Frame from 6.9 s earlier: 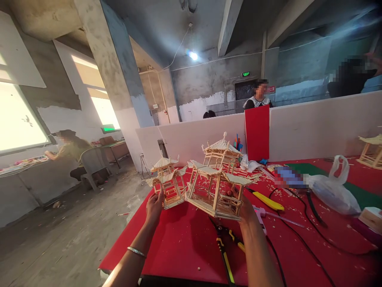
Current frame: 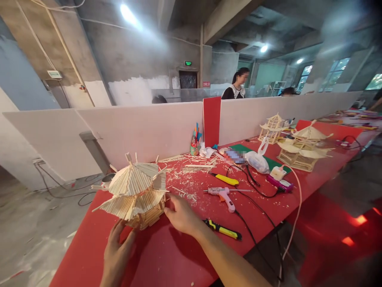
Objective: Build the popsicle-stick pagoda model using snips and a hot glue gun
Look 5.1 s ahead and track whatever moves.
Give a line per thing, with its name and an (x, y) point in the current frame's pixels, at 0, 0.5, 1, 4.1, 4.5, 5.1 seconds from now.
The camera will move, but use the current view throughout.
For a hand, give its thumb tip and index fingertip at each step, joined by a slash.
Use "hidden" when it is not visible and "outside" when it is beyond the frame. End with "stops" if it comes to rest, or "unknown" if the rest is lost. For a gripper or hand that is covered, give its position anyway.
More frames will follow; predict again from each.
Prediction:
small popsicle-stick pagoda: (136, 195) (142, 191) (143, 193) (144, 195) (143, 195) (146, 193)
left hand: (136, 225)/(132, 220) (144, 224)/(138, 220) (143, 225)/(138, 218) (134, 220)/(133, 214) unknown

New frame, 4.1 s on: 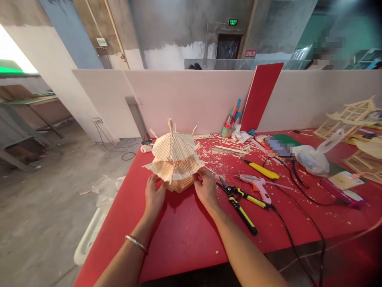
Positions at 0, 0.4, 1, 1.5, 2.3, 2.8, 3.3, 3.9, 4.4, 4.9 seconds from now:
small popsicle-stick pagoda: (175, 161) (175, 161) (177, 158) (178, 157) (176, 159) (175, 156) (173, 151) (171, 146) (172, 147) (174, 150)
right hand: (195, 174)/(193, 175) (190, 176)/(190, 176) (194, 177)/(189, 175) (197, 175)/(192, 169) (192, 180)/(185, 174) (195, 176)/(189, 167) (197, 176)/(191, 165) (189, 180)/(199, 161) (178, 183)/(174, 182) (196, 175)/(190, 182)

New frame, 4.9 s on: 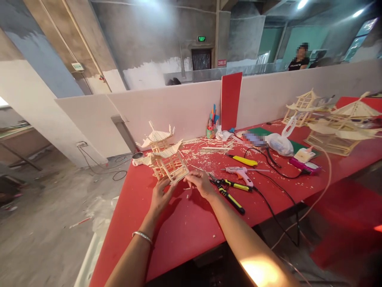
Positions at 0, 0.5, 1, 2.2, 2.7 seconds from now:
small popsicle-stick pagoda: (164, 157) (165, 159) (168, 162) hidden (129, 174)
left hand: (176, 183)/(178, 179) (180, 188)/(181, 181) (149, 189)/(154, 187) unknown
right hand: (187, 175)/(183, 183) (179, 158)/(177, 160) (181, 160)/(179, 163) (178, 154)/(174, 153) unknown

